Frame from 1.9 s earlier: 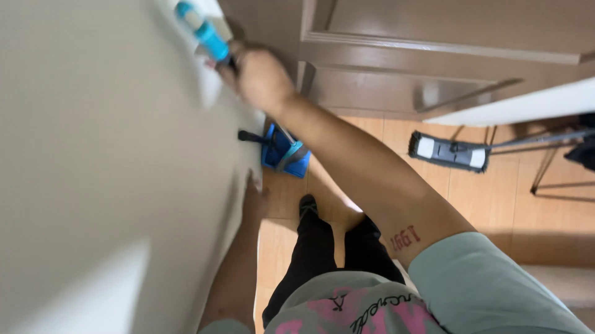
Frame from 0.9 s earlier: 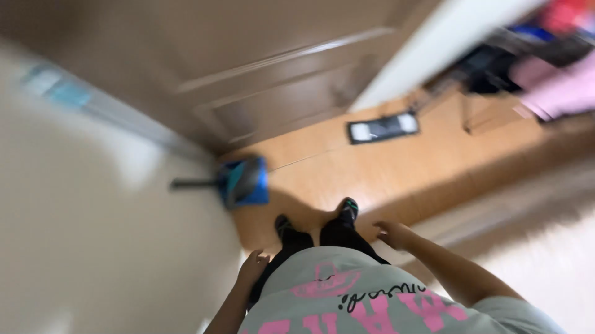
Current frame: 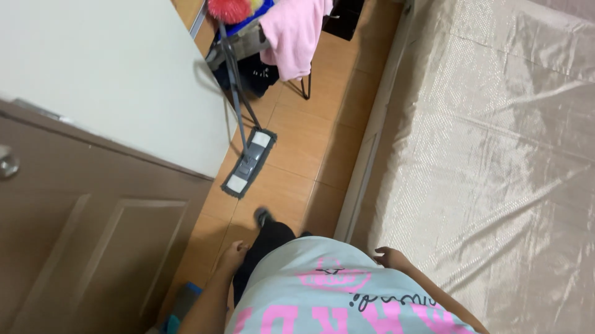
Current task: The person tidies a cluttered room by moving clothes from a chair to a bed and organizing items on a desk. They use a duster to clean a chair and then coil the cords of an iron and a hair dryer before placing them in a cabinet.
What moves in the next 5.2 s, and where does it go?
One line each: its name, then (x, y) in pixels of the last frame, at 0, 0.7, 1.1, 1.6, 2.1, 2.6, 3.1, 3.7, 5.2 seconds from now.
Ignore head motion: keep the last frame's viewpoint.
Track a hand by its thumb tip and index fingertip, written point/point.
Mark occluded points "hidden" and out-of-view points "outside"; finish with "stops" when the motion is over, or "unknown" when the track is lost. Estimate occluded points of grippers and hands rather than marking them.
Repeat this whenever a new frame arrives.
rainbow feather duster: (240, 6) (240, 6) (240, 6) (240, 6) outside outside outside outside (205, 9)
left hand: (248, 244)/(242, 240) (219, 127)/(213, 127) (202, 96)/(199, 98) (245, 94)/(239, 103) (251, 102)/(244, 113) outside/(214, 3) outside outside outside
right hand: (374, 258)/(377, 251) (326, 131)/(328, 129) outside outside outside outside outside outside outside

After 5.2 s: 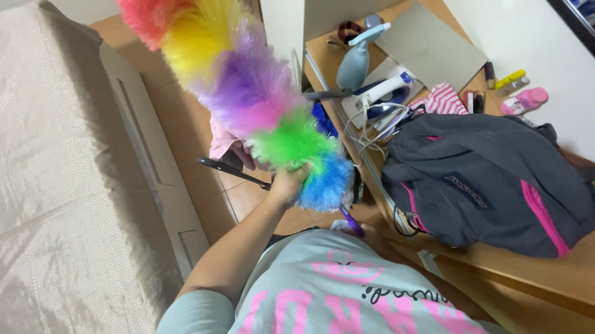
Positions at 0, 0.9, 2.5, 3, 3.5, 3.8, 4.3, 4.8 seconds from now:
rainbow feather duster: (260, 102) (322, 87) (293, 57) (294, 49) (299, 62) (388, 70) (461, 83) (450, 93)
pink garment: (228, 144) (245, 132) hidden (25, 276) (68, 285) stops
blue cloth and gray knit garment bundle: (323, 121) (323, 121) (323, 121) (323, 121) (323, 121) (323, 121) (334, 132) (338, 126)
left hand: (310, 164)/(311, 156) (240, 135)/(242, 126) unknown
right hand: (345, 232)/(341, 232) (349, 236)/(353, 241) (337, 199)/(345, 207) (326, 193)/(332, 198) (326, 197)/(331, 201) (365, 207)/(371, 216) (423, 233)/(426, 236) (431, 233)/(433, 226)

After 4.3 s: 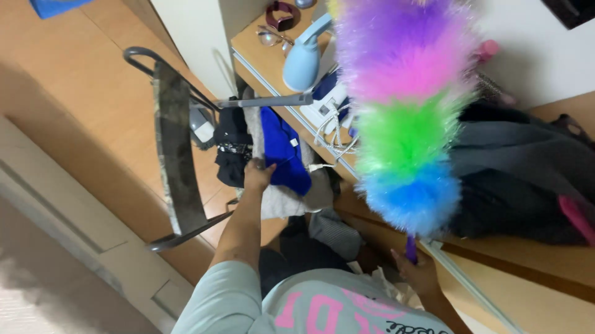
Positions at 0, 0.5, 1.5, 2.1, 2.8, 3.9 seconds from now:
rainbow feather duster: (407, 88) (397, 98) (329, 92) (285, 72) (188, 99) (340, 97)
blue cloth and gray knit garment bundle: (284, 158) (285, 150) (236, 197) (98, 279) outside outside
left hand: (277, 166)/(262, 159) (279, 154)/(261, 156) (227, 236)/(218, 207) outside/(57, 302) outside (245, 295)/(245, 284)
right hand: (397, 253)/(401, 256) (405, 251)/(405, 242) (373, 243)/(380, 251) (346, 226)/(352, 231) (301, 238)/(311, 244) (345, 239)/(352, 242)

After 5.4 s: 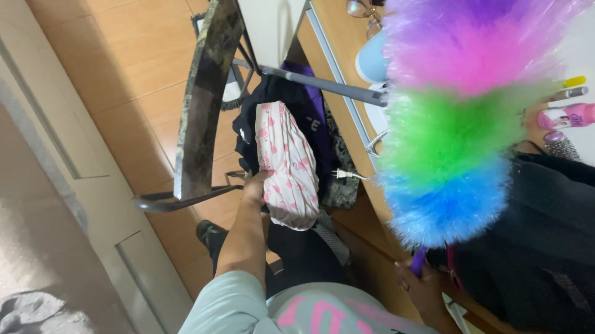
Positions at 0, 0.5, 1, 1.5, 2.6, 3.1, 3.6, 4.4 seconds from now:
rainbow feather duster: (465, 93) (442, 83) (378, 147) (246, 161) (391, 132) (372, 135) (321, 119) (57, 153)
bundle of pink-patterned, black and purple clothes: (286, 158) (247, 242) hidden outside outside stops
marble-patterned metal chair: (246, 139) (246, 139) (246, 139) (246, 139) (273, 174) (276, 187) (273, 201) (303, 217)
left hand: (270, 171)/(263, 164) (246, 237)/(254, 212) outside outside (188, 216)/(178, 188) (194, 229)/(184, 217) (204, 237)/(184, 219) (249, 241)/(250, 231)
right hand: (399, 266)/(402, 269) (374, 267)/(381, 280) (335, 270)/(342, 277) (256, 259)/(263, 267) (340, 287)/(345, 300) (366, 287)/(373, 298) (348, 279)/(355, 288) (348, 167)/(349, 151)

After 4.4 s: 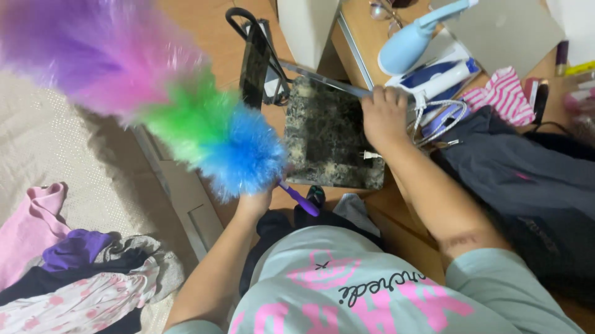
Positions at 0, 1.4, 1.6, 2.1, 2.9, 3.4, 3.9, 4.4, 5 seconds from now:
rainbow feather duster: (153, 88) outside outside (20, 53) (11, 87) outside (34, 169) (88, 59) outside
gray flat mop: (277, 67) (278, 71) (273, 75) (269, 93) (257, 106) (236, 101) (233, 100) outside outside
left hand: (280, 171)/(280, 162) (151, 141)/(156, 141) (163, 142)/(166, 137) (171, 140)/(170, 132) (160, 163)/(164, 160) (174, 199)/(175, 196) (181, 224)/(183, 216) (192, 136)/(186, 126) (257, 53)/(266, 47)
right hand: (362, 112)/(362, 98) outside outside outside outside outside outside outside (268, 104)/(276, 94)

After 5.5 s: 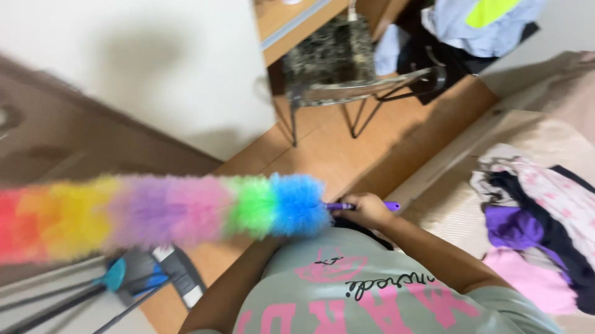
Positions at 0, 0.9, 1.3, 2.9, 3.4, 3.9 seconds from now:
rainbow feather duster: (191, 212) (362, 65) (414, 51) hidden hidden (376, 14)
marble-patterned metal chair: (335, 65) (340, 36) (328, 42) (325, 33) stops
gray-and-white striped cloth: (387, 51) (387, 51) (387, 51) (378, 28) (370, 15) outside
left hand: (284, 203)/(283, 194) (358, 114)/(352, 119) (361, 106)/(352, 120) unknown
right hand: (339, 219)/(340, 212) (475, 82)/(471, 87) (503, 35)/(504, 38) (373, 30)/(374, 24) outside outside

